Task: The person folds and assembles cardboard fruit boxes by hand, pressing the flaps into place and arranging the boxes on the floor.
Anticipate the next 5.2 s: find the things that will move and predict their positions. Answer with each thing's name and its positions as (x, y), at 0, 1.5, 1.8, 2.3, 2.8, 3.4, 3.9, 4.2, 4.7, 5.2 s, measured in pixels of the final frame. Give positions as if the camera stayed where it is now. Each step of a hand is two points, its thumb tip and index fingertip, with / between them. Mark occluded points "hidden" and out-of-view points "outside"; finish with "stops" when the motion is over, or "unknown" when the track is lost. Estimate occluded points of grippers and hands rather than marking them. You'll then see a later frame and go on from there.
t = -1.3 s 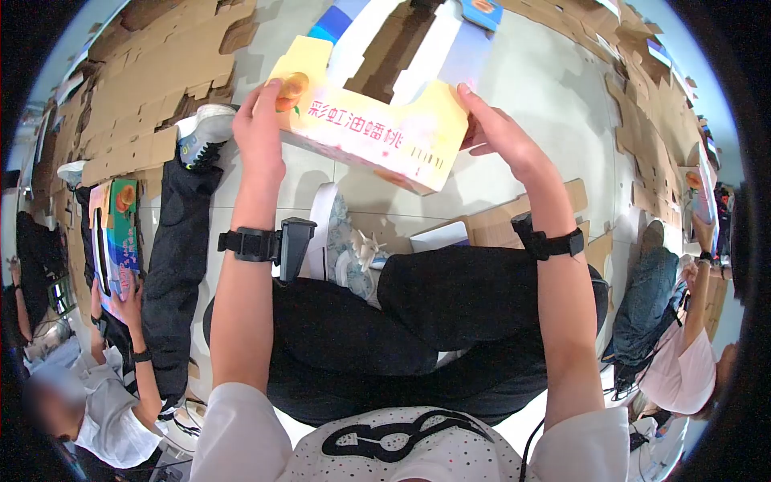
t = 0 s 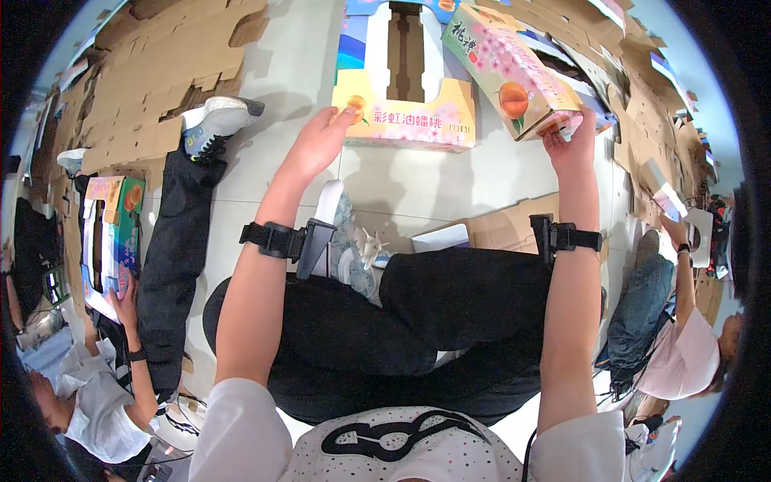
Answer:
colorful cardboard peach box: (512, 70) (438, 61) (420, 56) (412, 56) (408, 56) (410, 55) (410, 53) (410, 51) (410, 52) (407, 43)
colorful cardboard peach box: (576, 82) (576, 82) (576, 82) (552, 101) (554, 94) (567, 109) (560, 100) (575, 104) (603, 123) (626, 117)
left hand: (349, 110)/(339, 113) (343, 109)/(338, 103) (344, 83)/(344, 89) (342, 80)/(332, 91) (340, 78)/(324, 94) (338, 79)/(327, 93) stops
right hand: (584, 104)/(567, 110) (540, 108)/(520, 119) (514, 94)/(487, 111) (531, 105)/(517, 122) (557, 115)/(545, 121) (592, 146)/(600, 154) (540, 141)/(556, 111) (577, 173)/(588, 143) (600, 187)/(614, 150) (503, 113)/(528, 69)

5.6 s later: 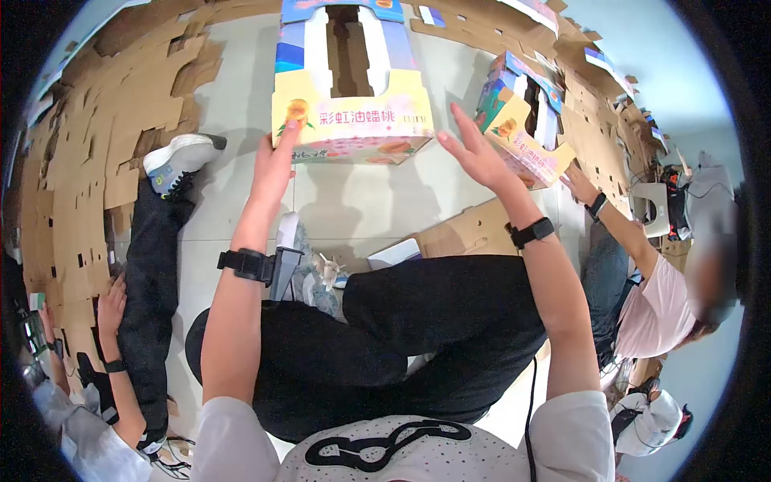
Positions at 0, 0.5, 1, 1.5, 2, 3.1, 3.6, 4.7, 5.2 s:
colorful cardboard peach box: (347, 80) (370, 82) (372, 82) (400, 71) (475, 79) (458, 101) (460, 101) (423, 116) (423, 116)
left hand: (295, 121)/(286, 131) (310, 127)/(300, 134) (304, 123)/(296, 129) (302, 126)/(304, 132) (302, 135)/(293, 139) (309, 144)/(293, 140) (311, 151)/(292, 137) (301, 153)/(291, 137) (302, 155)/(292, 138)
right hand: (439, 139)/(458, 109) (426, 118)/(433, 123) (421, 123)/(419, 132) (472, 97)/(459, 105) (541, 118)/(528, 124) (465, 141)/(487, 124) (425, 160)/(440, 122) (467, 384)/(499, 415) (526, 348)/(537, 347)

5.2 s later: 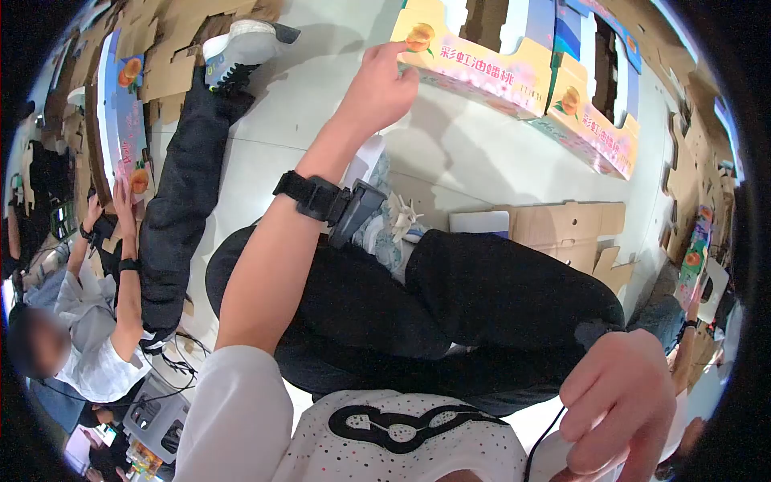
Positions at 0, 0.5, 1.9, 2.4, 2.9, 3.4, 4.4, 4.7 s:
colorful cardboard peach box: (596, 90) (596, 90) (602, 92) (640, 98) (524, 42) (490, 34) (493, 47) (493, 50)
left hand: (412, 71)/(402, 47) (420, 73)/(405, 48) (418, 88)/(402, 53) (404, 82)/(397, 52) (407, 66)/(393, 27) (381, 14)/(379, 21) (392, 11)/(400, 24) (398, 19)/(404, 29)
right hand: outside/(605, 481) (590, 258)/(606, 237) (573, 140)/(592, 95) (604, 100)/(629, 65) (556, 102)/(612, 60) (567, 71)/(552, 68) (575, 76)/(561, 72) (561, 81)/(553, 78)

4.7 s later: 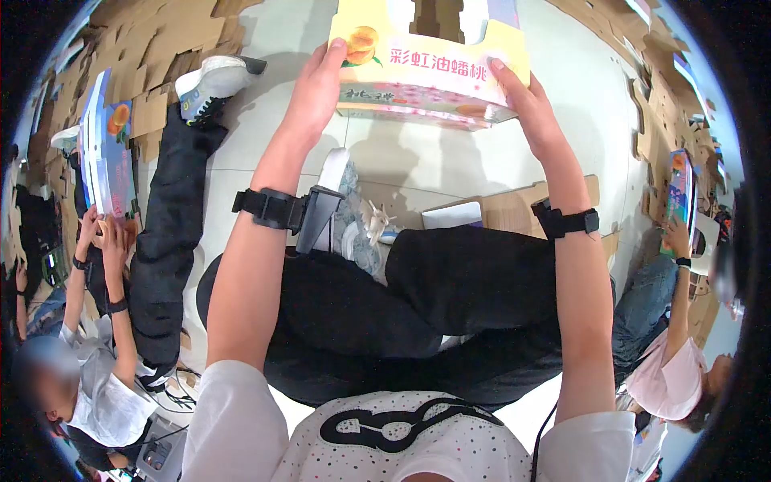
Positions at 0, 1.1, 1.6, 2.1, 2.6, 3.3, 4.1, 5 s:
colorful cardboard peach box: (429, 51) (423, 61) (400, 61) (396, 62) (403, 58) (487, 43) (524, 43) (544, 54)
left hand: (341, 39)/(351, 46) (341, 42)/(336, 49) (311, 35)/(314, 39) (311, 39)/(314, 44) (323, 39)/(319, 44) (373, 65)/(377, 75) (382, 92)/(376, 79) (382, 97)/(379, 81)
right hand: (496, 64)/(495, 66) (498, 70)/(491, 68) (464, 73)/(472, 71) (457, 85)/(468, 76) (465, 79)/(473, 75) (470, 79)/(513, 33) (508, 86)/(547, 43) (553, 120)/(587, 85)

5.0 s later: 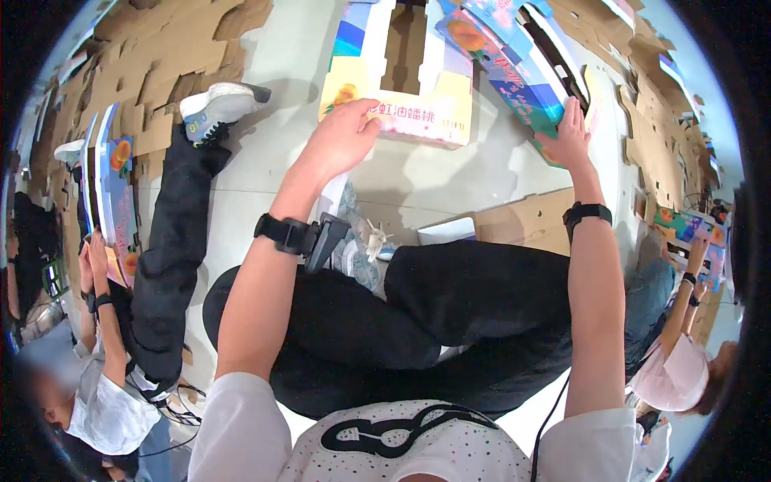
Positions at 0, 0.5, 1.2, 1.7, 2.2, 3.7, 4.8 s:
colorful cardboard peach box: (530, 70) (543, 91) (541, 107) (528, 116) (530, 118) (526, 118) (402, 73)
left hand: (377, 120)/(374, 105) (369, 116)/(370, 102) (369, 117)/(370, 102) (368, 125)/(365, 97) (372, 141)/(369, 102) (378, 143)/(368, 101) (318, 60)/(324, 70)
right hand: (541, 134)/(572, 96) (582, 168)/(588, 120) (519, 140)/(525, 94) (505, 169)/(505, 112) (510, 168)/(505, 118) (496, 173)/(500, 124) (486, 90)/(473, 98)

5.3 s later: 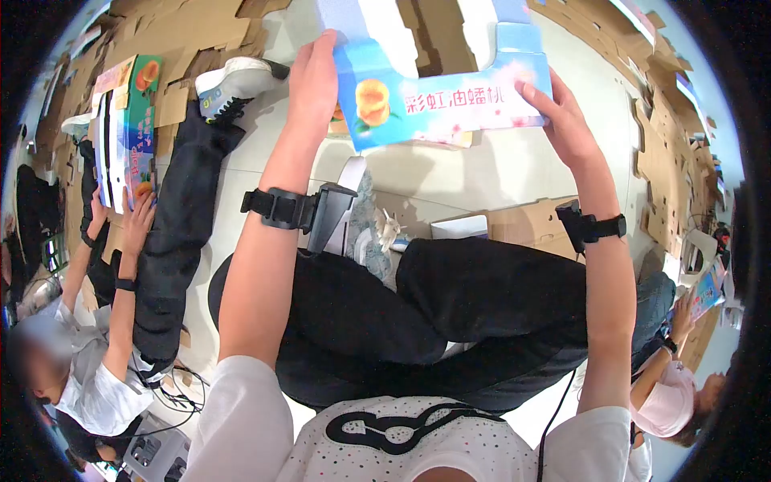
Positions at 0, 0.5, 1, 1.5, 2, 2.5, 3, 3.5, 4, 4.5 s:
colorful cardboard peach box: (434, 66) (430, 63) (448, 55) (452, 77) (437, 65) (423, 48) (408, 61) (416, 61) (402, 62) (387, 54)
left hand: (327, 34)/(334, 45) (355, 41)/(352, 53) (337, 40)/(345, 53) (262, 28)/(280, 22) (299, 20)/(339, 20) (335, 27)/(358, 32) (301, 57)/(309, 66) (318, 38)/(304, 58) (338, 55)/(313, 56) (324, 46)/(304, 40)
right hand: (528, 80)/(518, 62) (544, 74)/(527, 81) (537, 75)/(516, 77) (595, 82)/(559, 90) (602, 85)/(568, 82) (577, 76)/(560, 80) (497, 81)/(479, 87) (499, 80)/(483, 70) (483, 84)/(460, 87) (461, 90)/(461, 77)

